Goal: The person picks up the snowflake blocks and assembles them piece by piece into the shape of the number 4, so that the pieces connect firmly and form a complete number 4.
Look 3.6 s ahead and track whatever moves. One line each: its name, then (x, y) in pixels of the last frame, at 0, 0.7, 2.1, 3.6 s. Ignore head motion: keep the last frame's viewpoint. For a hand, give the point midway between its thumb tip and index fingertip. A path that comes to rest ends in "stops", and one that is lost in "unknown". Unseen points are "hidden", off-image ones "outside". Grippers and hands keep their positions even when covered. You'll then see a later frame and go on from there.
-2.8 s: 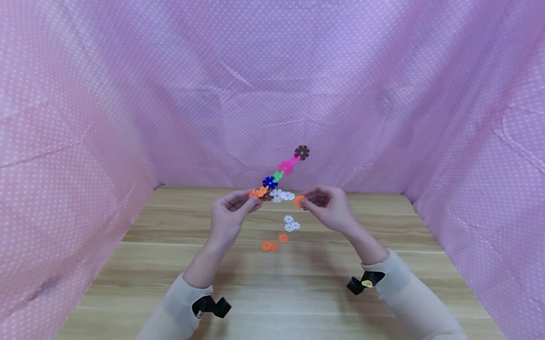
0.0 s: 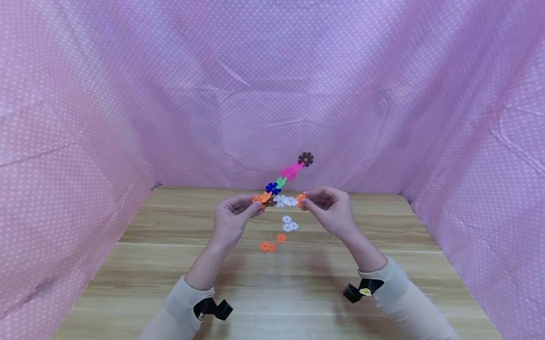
multicolored snowflake block assembly: (273, 188) (274, 189) (270, 193) (252, 196)
orange snowflake block: (301, 199) (303, 197) (301, 195) (283, 204)
left hand: (257, 203) (259, 204) (278, 205) (261, 208)
right hand: (302, 201) (302, 199) (301, 197) (282, 236)

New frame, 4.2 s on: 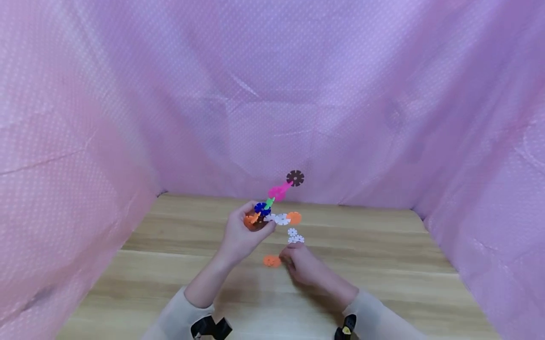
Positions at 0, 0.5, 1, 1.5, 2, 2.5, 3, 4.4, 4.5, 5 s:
orange snowflake block: hidden (288, 257) (294, 252) (297, 221) (301, 217) (303, 211) (303, 212) (303, 217) stops
right hand: (279, 263) (283, 261) (288, 258) (295, 225) (298, 218) (302, 213) (305, 215) (304, 223) stops

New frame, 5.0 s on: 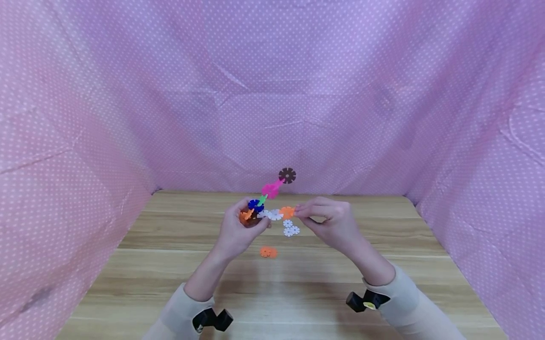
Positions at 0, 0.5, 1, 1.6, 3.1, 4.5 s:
multicolored snowflake block assembly: (255, 205) (249, 203) (245, 204) (244, 203) (248, 205) (252, 203)
orange snowflake block: (286, 212) (281, 209) (278, 208) (276, 207) (280, 210) (284, 209)
white snowflake block: (295, 230) (295, 230) (295, 230) (295, 230) (298, 235) (309, 204)
left hand: (265, 217) (258, 216) (255, 215) (253, 214) (257, 217) (261, 215)
right hand: (296, 217) (296, 209) (291, 217) (289, 223) (294, 237) (308, 202)

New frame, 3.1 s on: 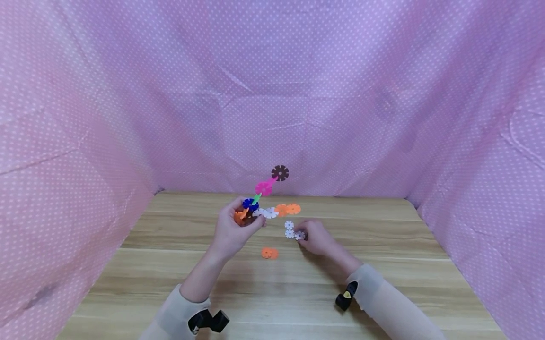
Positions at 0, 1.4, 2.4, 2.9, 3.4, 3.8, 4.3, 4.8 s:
white snowflake block: (300, 235) (311, 203) (308, 205) (306, 206) (307, 204) (310, 199) (307, 203) (305, 202)
right hand: (295, 238) (309, 203) (307, 207) (307, 208) (307, 207) (309, 198) (305, 202) (291, 229)

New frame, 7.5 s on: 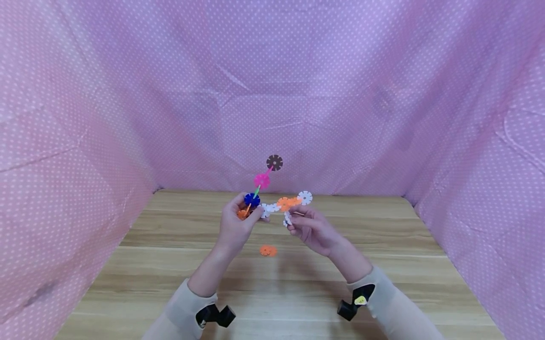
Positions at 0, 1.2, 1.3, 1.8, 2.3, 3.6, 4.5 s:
multicolored snowflake block assembly: (252, 200) (255, 219) (254, 219) (256, 220) (259, 222) (252, 218) (235, 211)
orange snowflake block: (284, 204) (282, 208) (281, 209) (282, 213) (285, 215) (274, 200) (255, 189)
orange snowflake block: (295, 201) (290, 202) (289, 202) (289, 206) (291, 209) (277, 192) (257, 181)
white snowflake block: (305, 197) (297, 193) (296, 194) (296, 199) (297, 201) (279, 183) (258, 171)
white snowflake block: (288, 217) (290, 219) (290, 218) (291, 221) (292, 223) (285, 203) (266, 191)
left hand: (260, 209) (270, 216) (272, 215) (277, 213) (278, 217) (269, 204) (249, 193)
right hand: (287, 219) (290, 217) (289, 218) (289, 221) (290, 222) (289, 204) (258, 252)

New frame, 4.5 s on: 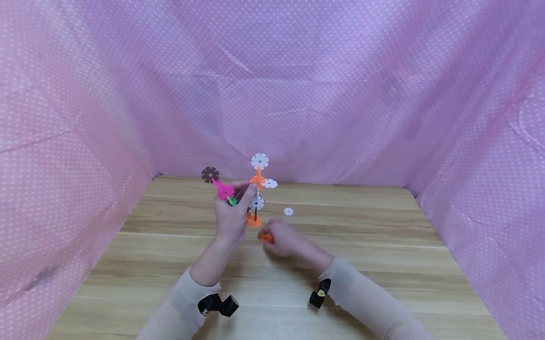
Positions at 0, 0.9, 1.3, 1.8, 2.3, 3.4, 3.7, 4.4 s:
multicolored snowflake block assembly: (236, 202) (239, 202) (239, 203) (241, 204) (244, 204) (247, 206) (250, 208) (259, 182)
orange snowflake block: (257, 180) (261, 182) (262, 183) (265, 185) (268, 187) (273, 192) (280, 195) (292, 184)
orange snowflake block: (259, 172) (262, 173) (263, 174) (267, 176) (271, 178) (277, 183) (287, 188) (303, 182)
white snowflake block: (260, 161) (263, 162) (264, 163) (268, 164) (273, 168) (280, 174) (293, 180) (314, 178)
white snowflake block: (270, 183) (273, 185) (274, 186) (276, 188) (280, 191) (283, 197) (288, 202) (293, 193)
orange snowflake block: (266, 238) (283, 209) (294, 191) (292, 190) (290, 192) (293, 200) stops
left hand: (251, 184) (254, 185) (255, 186) (258, 188) (262, 190) (268, 198) (270, 198) (273, 200)
right hand: (258, 242) (280, 210) (292, 190) (291, 189) (291, 192) (293, 201) stops

